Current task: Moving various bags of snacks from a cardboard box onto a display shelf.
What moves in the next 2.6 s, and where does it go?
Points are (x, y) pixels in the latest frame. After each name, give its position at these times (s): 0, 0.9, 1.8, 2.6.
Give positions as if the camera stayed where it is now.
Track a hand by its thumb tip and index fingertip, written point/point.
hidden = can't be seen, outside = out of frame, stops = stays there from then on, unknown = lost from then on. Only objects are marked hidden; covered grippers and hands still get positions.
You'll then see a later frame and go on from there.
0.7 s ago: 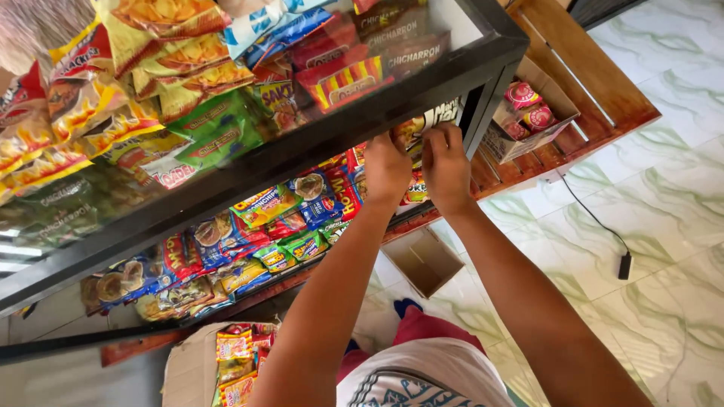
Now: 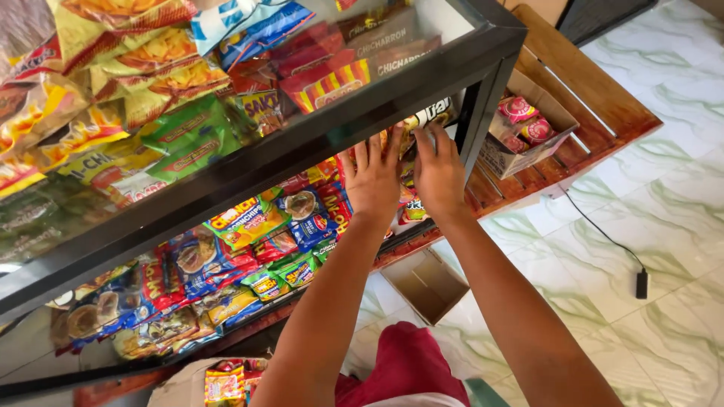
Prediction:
black and yellow Mang Juan snack bag: (419, 122) (381, 164) hidden hidden
left hand: (397, 158)/(395, 120) (353, 225)/(342, 198) outside outside
right hand: (421, 152)/(419, 128) (373, 213)/(362, 196) outside outside

